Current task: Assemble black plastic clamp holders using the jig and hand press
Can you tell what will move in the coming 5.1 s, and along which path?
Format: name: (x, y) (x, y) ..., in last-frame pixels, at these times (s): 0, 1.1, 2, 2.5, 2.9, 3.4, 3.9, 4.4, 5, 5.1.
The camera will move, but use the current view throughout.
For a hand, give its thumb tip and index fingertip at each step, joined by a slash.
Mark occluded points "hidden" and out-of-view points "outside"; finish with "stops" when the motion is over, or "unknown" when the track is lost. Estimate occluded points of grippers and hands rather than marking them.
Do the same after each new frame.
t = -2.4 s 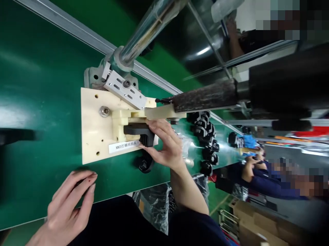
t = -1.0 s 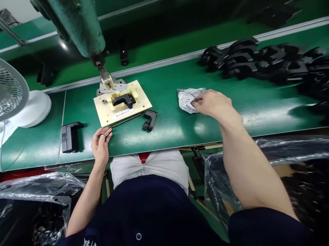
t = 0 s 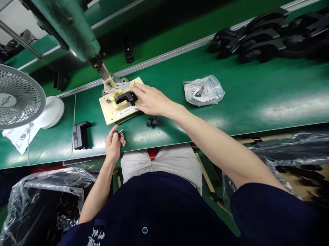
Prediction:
black plastic clamp body: (129, 96) (157, 139) (150, 141) (146, 148) (149, 149) (126, 95) stops
black knob with threaded bolt: (117, 133) (132, 146) (133, 148) (135, 152) (138, 150) (119, 100) stops
small metal screw: hidden hidden hidden hidden hidden hidden hidden hidden (202, 98) (174, 115)
left hand: (117, 132)/(117, 126) (136, 154)/(135, 146) (131, 141)/(133, 145) (132, 139)/(133, 152) (138, 152)/(133, 136) (120, 101)/(117, 98) (117, 115)/(116, 108) (112, 126)/(109, 121) (117, 135)/(115, 130) (127, 137)/(126, 130)
right hand: (137, 107)/(132, 91) (147, 148)/(161, 136) (144, 153)/(153, 138) (145, 155)/(143, 144) (147, 156)/(149, 140) (128, 103)/(123, 91) (144, 103)/(142, 89) (198, 97)/(196, 99) (200, 97)/(198, 100) (177, 113)/(176, 114)

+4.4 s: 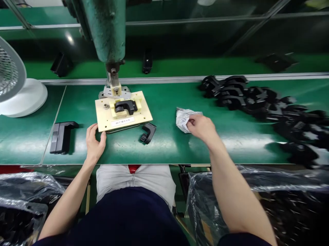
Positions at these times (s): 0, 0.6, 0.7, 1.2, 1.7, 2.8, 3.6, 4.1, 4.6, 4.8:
small metal screw: hidden (195, 129) (171, 139) (138, 155) (132, 152) (130, 153) (140, 142) (136, 128) (120, 109) (118, 98)
left hand: (102, 131)/(99, 125) (107, 145)/(107, 138) (120, 150)/(121, 143) (135, 157)/(136, 154) (133, 150)/(129, 156) (132, 158)/(130, 160) (117, 97)/(113, 99) (118, 102)/(114, 104) (120, 109)/(117, 111) (110, 99)/(107, 97)
right hand: (186, 123)/(183, 124) (195, 128)/(190, 129) (175, 139)/(172, 138) (141, 153)/(142, 146) (136, 152)/(134, 148) (135, 156)/(127, 152) (140, 145)/(137, 140) (137, 128)/(132, 126) (121, 108)/(118, 111) (120, 99)/(116, 102)

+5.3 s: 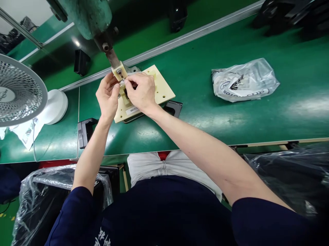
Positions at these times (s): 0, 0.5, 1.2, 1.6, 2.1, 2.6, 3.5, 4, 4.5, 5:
left hand: (121, 82)/(115, 72) (123, 79)/(119, 71) (123, 79)/(119, 73) (120, 78)/(118, 78) (120, 78)/(118, 78) (122, 75)/(114, 75) (121, 79)/(115, 76) (122, 77)/(115, 75) (121, 74)/(115, 74) (121, 74)/(116, 74)
right hand: (124, 78)/(122, 83) (124, 77)/(123, 85) (125, 74)/(126, 80) (124, 71)/(128, 79) (125, 73)/(127, 79) (124, 76)/(126, 81) (118, 71)/(126, 78) stops

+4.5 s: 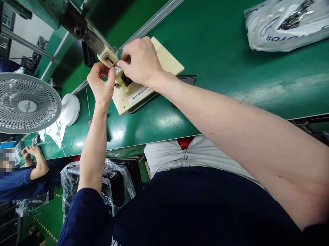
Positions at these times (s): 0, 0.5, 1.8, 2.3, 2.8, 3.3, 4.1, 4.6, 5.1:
small metal screw: (115, 65) (115, 65) (123, 71) (121, 73) (124, 72) (124, 73) (125, 73) (132, 73) (123, 76)
left hand: (114, 64)/(109, 66) (114, 63)/(110, 65) (121, 69)/(116, 72) (124, 73)/(117, 75) (122, 78)/(116, 75) (121, 75)/(113, 75) (122, 73)/(118, 76) (122, 76)/(118, 76) (120, 76)/(120, 75)
right hand: (109, 61)/(120, 66) (112, 62)/(120, 65) (117, 70)/(123, 70) (115, 73)/(125, 73) (120, 74)/(128, 75) (118, 74)/(127, 75) (121, 75)/(128, 76) (128, 70)/(129, 71) (124, 76)/(118, 74)

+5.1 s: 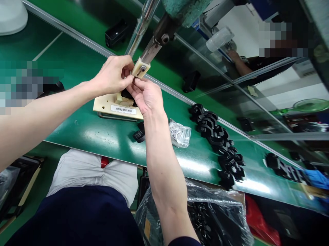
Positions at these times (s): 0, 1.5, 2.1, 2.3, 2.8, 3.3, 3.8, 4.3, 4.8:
small metal screw: (134, 79) (136, 79) (145, 91) (153, 95) (152, 120) hidden hidden hidden hidden
left hand: (131, 75)/(131, 74) (135, 75)/(133, 73) (116, 73)/(119, 72) (104, 77)/(108, 79) (92, 102)/(106, 96) (95, 116)/(106, 116) (134, 152)/(118, 149) (138, 162)/(124, 153) (139, 154)/(129, 152)
right hand: (134, 80)/(135, 74) (135, 79)/(136, 80) (146, 88)/(147, 87) (156, 91)/(155, 91) (155, 116)/(152, 115) (138, 132)/(134, 132) (133, 151)/(131, 149) (133, 153)/(134, 155) (141, 154)/(137, 155)

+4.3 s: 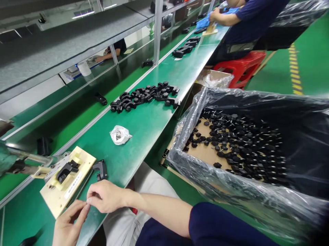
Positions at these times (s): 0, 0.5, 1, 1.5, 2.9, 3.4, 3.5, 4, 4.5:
small metal screw: hidden hidden (76, 205) (77, 208) (49, 170) (51, 168) (51, 168) (65, 172) (84, 173)
left hand: (92, 204)/(89, 209) (87, 200)/(85, 207) (77, 204)/(77, 210) (79, 206)/(76, 211) (47, 171)/(46, 167) (50, 172)/(44, 168) (50, 170)/(44, 168) (46, 169)/(42, 168) (44, 174)/(42, 166)
right hand: (90, 202)/(91, 202) (85, 200)/(86, 204) (77, 207)/(80, 208) (78, 208)/(82, 211) (48, 169)/(51, 171) (50, 168)/(51, 170) (50, 168)/(51, 171) (67, 171)/(66, 174) (84, 171)/(83, 174)

